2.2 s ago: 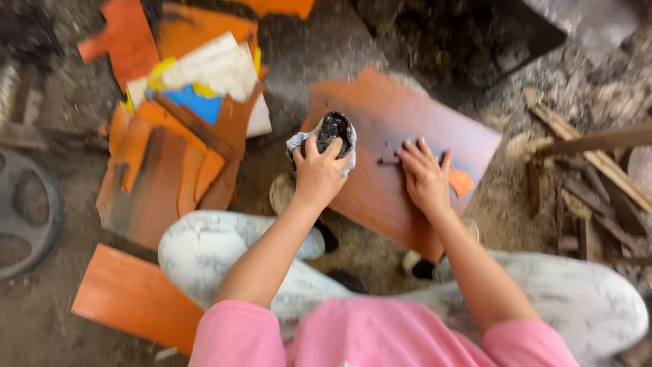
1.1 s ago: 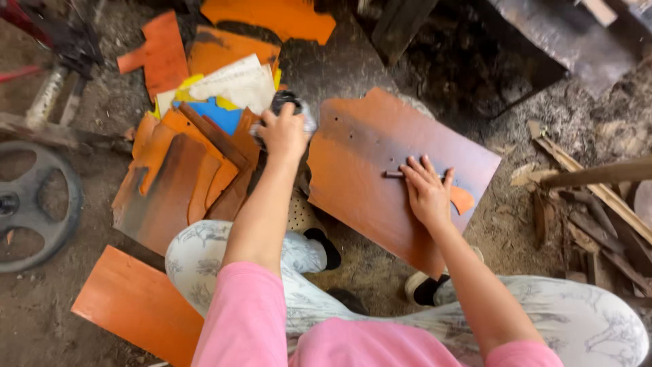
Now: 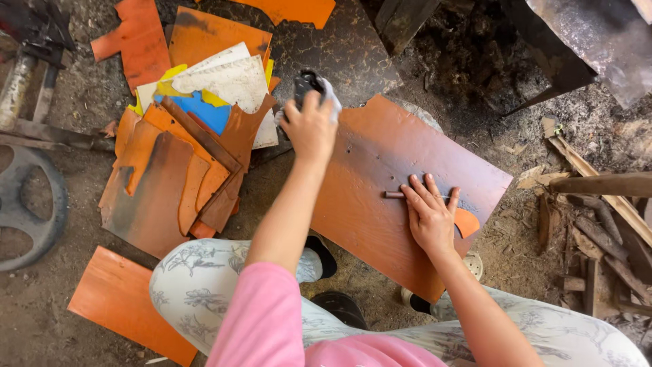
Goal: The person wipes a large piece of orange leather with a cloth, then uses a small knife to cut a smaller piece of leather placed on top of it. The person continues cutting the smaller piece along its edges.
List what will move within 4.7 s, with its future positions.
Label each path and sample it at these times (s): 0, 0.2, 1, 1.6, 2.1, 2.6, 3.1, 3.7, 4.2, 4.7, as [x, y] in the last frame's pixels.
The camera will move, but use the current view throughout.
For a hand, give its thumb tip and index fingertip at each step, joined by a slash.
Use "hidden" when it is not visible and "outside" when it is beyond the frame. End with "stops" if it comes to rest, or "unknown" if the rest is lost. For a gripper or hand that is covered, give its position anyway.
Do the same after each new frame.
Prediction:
dirty grey cloth: [314, 90] [345, 162] [324, 95] [297, 162] [250, 158] [384, 190] [317, 196] [453, 275] [490, 221] hidden
left hand: [334, 116]/[331, 100] [359, 190]/[368, 183] [347, 116]/[347, 110] [328, 186]/[327, 180] [255, 149]/[245, 140] [349, 174]/[365, 158] [316, 156]/[297, 128] [321, 162]/[301, 132] [311, 168]/[284, 142] [322, 143]/[318, 138]
right hand: [411, 199]/[404, 187] [411, 200]/[404, 188] [412, 192]/[405, 180] [409, 183]/[404, 172] [406, 179]/[402, 168] [404, 190]/[405, 163] [334, 212]/[320, 196] [464, 299]/[452, 280] [489, 239]/[507, 214] outside

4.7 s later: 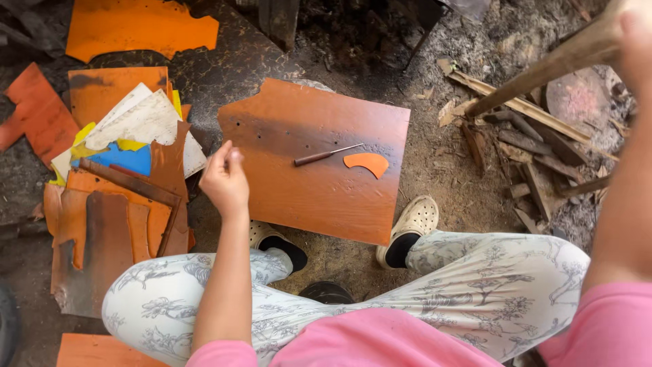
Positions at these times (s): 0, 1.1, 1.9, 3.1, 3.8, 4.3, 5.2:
large orange sheet with a row of holes: [316, 160] [322, 149] [328, 151] [281, 142] [295, 96] [345, 148] [336, 166]
small curved orange piece: [368, 162] [361, 135] [261, 145] [351, 156] [344, 105] [344, 172] [416, 188]
thin knife with brown handle: [324, 155] [324, 155] [328, 129] [361, 138] [374, 104] [356, 166] [435, 172]
left hand: [233, 147]/[228, 144] [265, 186]/[237, 178] [278, 158]/[261, 138] [207, 182]/[205, 178] outside [295, 47]/[270, 27] [268, 199]/[249, 186]
right hand: [581, 45]/[590, 28] [374, 132]/[379, 117] [326, 149]/[333, 143] [356, 161]/[367, 140] [359, 111]/[367, 103] [360, 173]/[365, 162] [423, 177]/[426, 180]

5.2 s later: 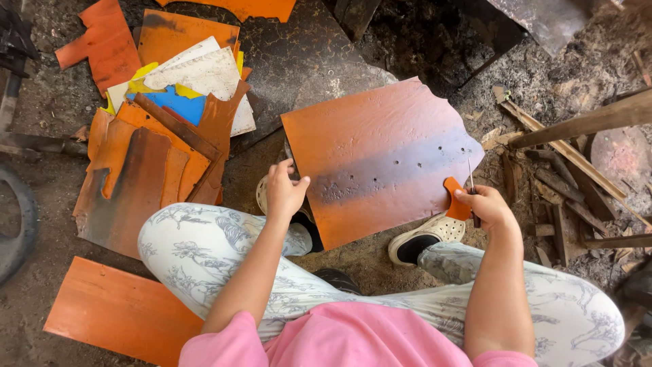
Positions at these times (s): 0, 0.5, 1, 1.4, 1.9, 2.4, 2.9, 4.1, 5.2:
large orange sheet with a row of holes: [377, 161] [382, 159] [396, 158] stops
small curved orange piece: [456, 199] [419, 163] [314, 119] [318, 123] stops
thin knife with brown handle: [473, 190] [437, 157] [356, 122] [364, 136] [365, 146] [346, 142] [351, 142] [352, 110] [358, 108]
left hand: [307, 176]/[290, 159] [306, 162]/[300, 153] [315, 141]/[308, 113] [319, 144]/[315, 120] [319, 143]/[313, 116] [309, 138]/[311, 116] [312, 137]/[311, 115] [317, 146]/[316, 121] [319, 146]/[312, 114]
right hand: [457, 193]/[458, 196] [418, 162]/[425, 158] [347, 131]/[353, 114] [368, 134]/[363, 125] [354, 141]/[355, 134] [339, 138]/[341, 130] [343, 137]/[345, 129] [335, 107]/[339, 105] [344, 98]/[341, 100]

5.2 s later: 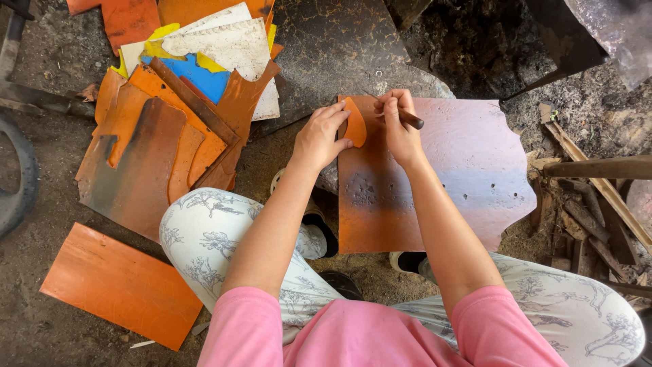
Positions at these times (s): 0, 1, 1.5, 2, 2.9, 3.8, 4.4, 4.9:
thin knife with brown handle: [400, 113] [365, 133] [366, 141] [374, 146] [373, 147] [401, 100] [397, 99] [398, 112]
left hand: [350, 147]/[348, 111] [344, 137]/[341, 101] [346, 143]/[342, 110] [345, 133]/[343, 110] [345, 148]/[348, 112] stops
right hand: [387, 100]/[383, 101] [351, 126]/[370, 118] [355, 138]/[365, 133] [359, 144]/[369, 141] [359, 144]/[369, 142] [378, 95]/[382, 96] [372, 95]/[377, 98] [380, 106]/[383, 110]

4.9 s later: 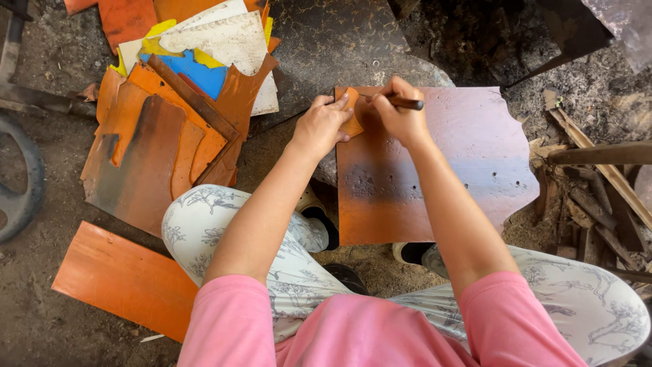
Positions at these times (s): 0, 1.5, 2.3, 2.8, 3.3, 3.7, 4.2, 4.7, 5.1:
thin knife with brown handle: [397, 101] [403, 139] [390, 146] [398, 144] [404, 136] [411, 130] [412, 129] [400, 114] [399, 111]
left hand: [343, 140]/[352, 110] [344, 138]/[353, 108] [344, 134]/[353, 111] [341, 134]/[352, 113] [342, 134]/[353, 114] [341, 135]/[352, 114] [342, 136]/[351, 113] [341, 131]/[352, 112] [347, 126]/[356, 112]
right hand: [378, 95]/[382, 100] [385, 130]/[390, 137] [365, 142]/[375, 145] [364, 138]/[372, 143] [370, 132]/[379, 138] [377, 128]/[386, 134] [378, 126]/[386, 131] [374, 101]/[379, 110] [374, 97]/[378, 105]

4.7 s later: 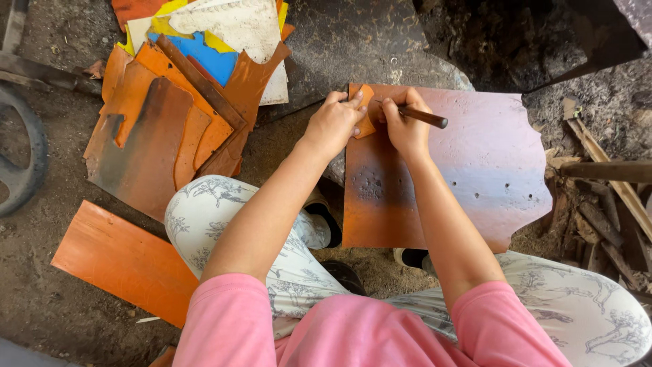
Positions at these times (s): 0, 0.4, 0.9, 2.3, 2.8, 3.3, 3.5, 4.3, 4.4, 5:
small curved orange piece: [365, 111] [369, 110] [370, 111] [367, 116] [372, 118] [370, 116] [371, 119] [374, 110] [374, 98] [373, 107]
thin knife with brown handle: [415, 114] [413, 111] [412, 110] [398, 168] [374, 160] [379, 147] [395, 149] [426, 146] [435, 145] [398, 62]
left hand: [352, 127]/[365, 108] [358, 122]/[369, 108] [368, 112]/[368, 104] [354, 107]/[357, 104] [358, 104]/[362, 101] [360, 111]/[363, 104] [357, 113]/[361, 107] [359, 114]/[363, 111] [365, 118]/[366, 115] [398, 127]/[392, 110]
right hand: [388, 99]/[393, 108] [389, 94]/[392, 103] [385, 98]/[390, 105] [378, 151]/[379, 148] [357, 137]/[364, 139] [363, 133]/[364, 135] [374, 137]/[375, 141] [396, 134]/[399, 135] [405, 128]/[409, 126] [365, 66]/[375, 81]

